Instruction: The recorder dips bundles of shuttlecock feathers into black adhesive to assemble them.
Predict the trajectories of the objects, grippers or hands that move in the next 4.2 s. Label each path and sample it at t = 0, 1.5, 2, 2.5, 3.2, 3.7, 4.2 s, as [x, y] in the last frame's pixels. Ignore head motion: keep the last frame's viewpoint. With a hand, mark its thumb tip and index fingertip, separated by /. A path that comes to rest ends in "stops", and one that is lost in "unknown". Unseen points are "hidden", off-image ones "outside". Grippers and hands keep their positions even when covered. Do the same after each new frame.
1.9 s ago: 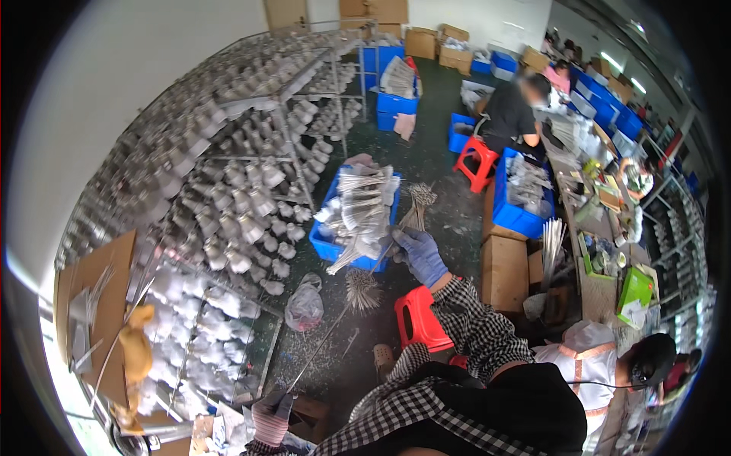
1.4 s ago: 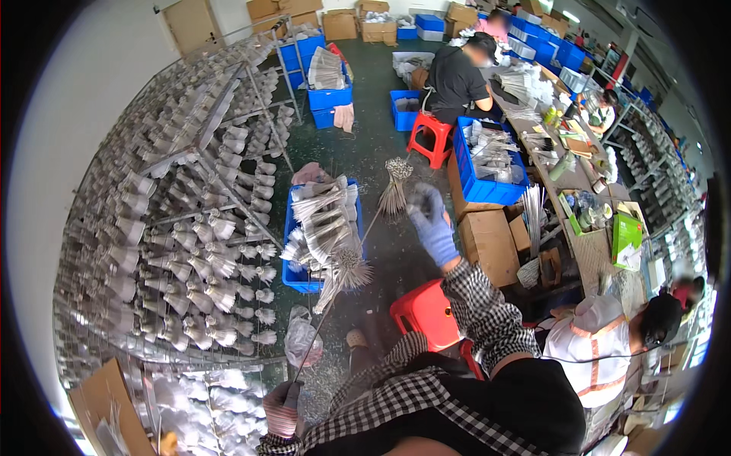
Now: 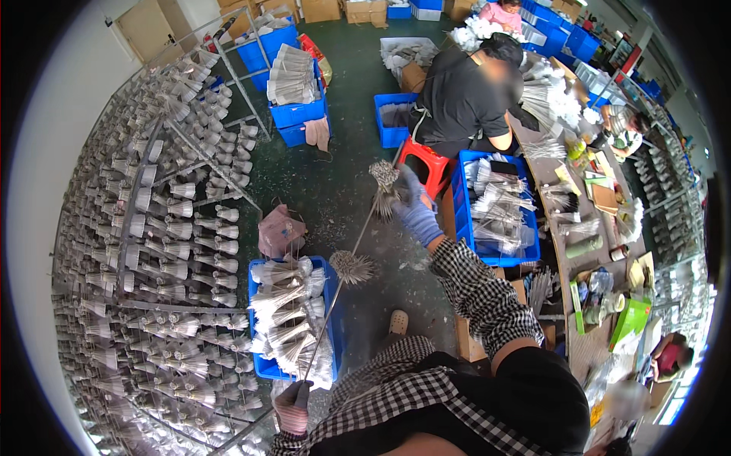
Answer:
metal rod with wire brush bundles: [348, 266] [338, 162] [339, 176] [342, 166] [345, 172] [349, 175] [339, 216]
right hand: [389, 198]/[400, 169] [343, 173]/[339, 164] [352, 182]/[350, 175] [368, 154]/[360, 139] [359, 153]/[354, 152] [359, 163]/[355, 162] [400, 168]/[398, 165]

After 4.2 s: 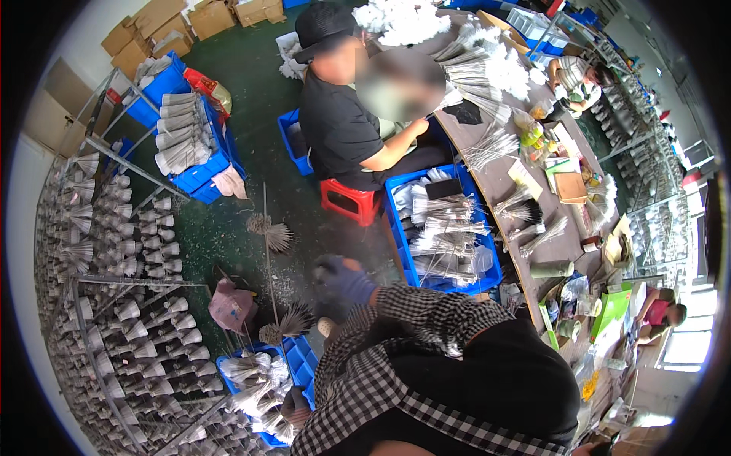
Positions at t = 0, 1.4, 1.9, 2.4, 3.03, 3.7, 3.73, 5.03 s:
metal rod with wire brush bundles: [275, 313] [224, 312] [196, 320] [195, 341] [176, 333] [161, 329] [162, 329] [169, 338]
left hand: [292, 391]/[297, 390] [247, 368]/[254, 366] [223, 372]/[228, 371] [217, 377]/[225, 375] [190, 366]/[194, 367] [166, 359]/[169, 361] [166, 358]/[169, 359] [182, 375]/[178, 374]
right hand: [318, 273]/[315, 264] [359, 250]/[359, 248] [249, 257]/[247, 254] [208, 261]/[207, 263] [221, 262]/[221, 262] [209, 264]/[208, 264] [209, 263]/[209, 264] [220, 273]/[219, 270]

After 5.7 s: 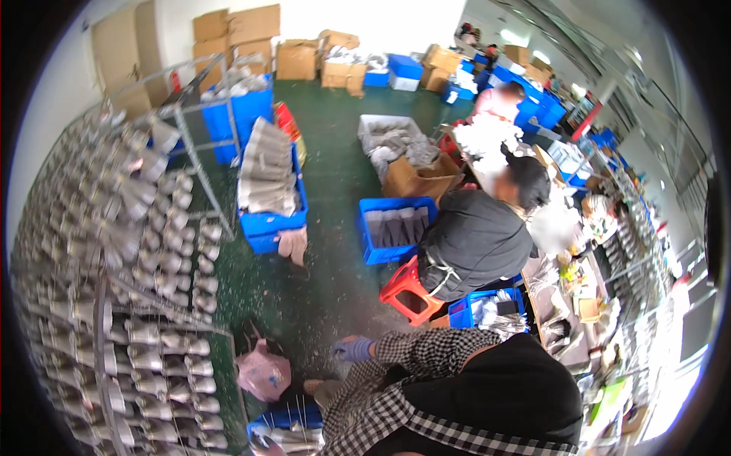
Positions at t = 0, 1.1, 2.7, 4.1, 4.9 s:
left hand: [262, 438]/[253, 440] [411, 452]/[400, 453] [480, 422]/[478, 419] [459, 454]/[455, 450] outside
right hand: [337, 358]/[333, 354] [420, 361]/[419, 358] outside outside outside

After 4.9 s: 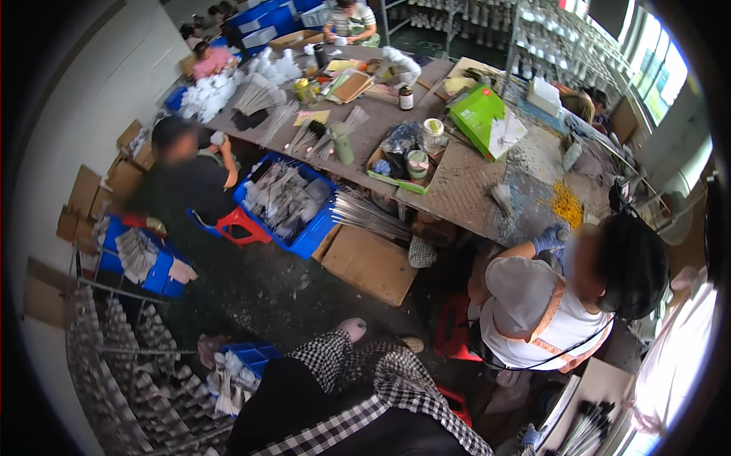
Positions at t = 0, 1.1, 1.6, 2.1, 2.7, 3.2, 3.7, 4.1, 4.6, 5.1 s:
left hand: [365, 328]/[364, 324] [376, 361]/[375, 356] [438, 233]/[413, 196] [472, 398]/[405, 281] [539, 448]/[570, 435] [523, 442]/[530, 436] [491, 437]/[505, 427] [491, 442]/[497, 438] [426, 418]/[419, 420] [483, 412]/[494, 403]
right hand: [534, 423]/[549, 421] [564, 416]/[578, 414] [500, 404]/[501, 402] [453, 432]/[447, 434] outside [525, 436]/[525, 431] [499, 443]/[500, 436] [491, 440]/[495, 433] [484, 446]/[486, 439] outside/[492, 449]

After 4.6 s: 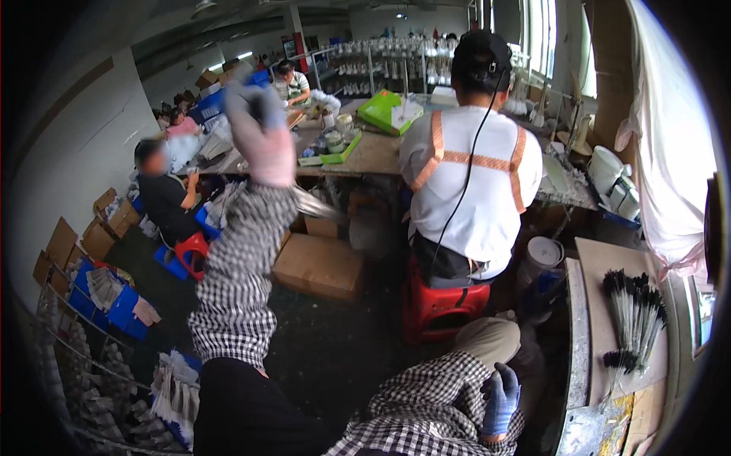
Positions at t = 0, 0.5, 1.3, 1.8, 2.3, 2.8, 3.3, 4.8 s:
left hand: [286, 100]/[276, 89] [472, 338]/[477, 319] [547, 368]/[557, 359] [598, 381]/[611, 378] [596, 383]/[600, 386] [586, 428]/[600, 432] [587, 436]/[600, 441] [666, 286]/[670, 280]
right hand: [497, 373]/[496, 365] [515, 383]/[514, 372] [534, 390]/[541, 383] [552, 435]/[554, 429] unknown

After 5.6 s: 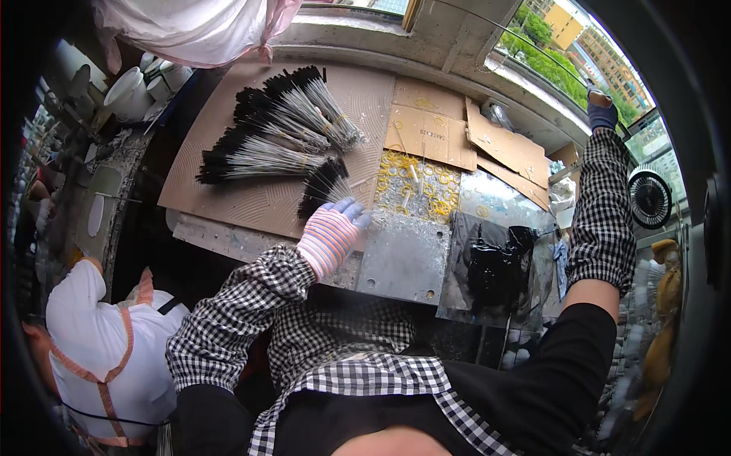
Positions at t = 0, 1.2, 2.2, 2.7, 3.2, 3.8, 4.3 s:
long thin bare metal rod: [503, 30] [467, 12] hidden hidden hidden hidden hidden
bundle of black-tipped wire brushes: [256, 162] [191, 154] [247, 311] [315, 303] [446, 279] [450, 268] [453, 258]
left hand: [346, 237]/[360, 214] [219, 141]/[215, 122] [222, 318]/[231, 304] [283, 280]/[276, 267] [486, 260]/[514, 253] [490, 237]/[516, 238] [464, 215]/[489, 215]
right hand: [579, 92]/[581, 93] [300, 157]/[305, 102] [352, 309]/[349, 297] [353, 335]/[377, 263] [409, 252]/[420, 236] [395, 248]/[408, 227] [451, 298]/[468, 279]

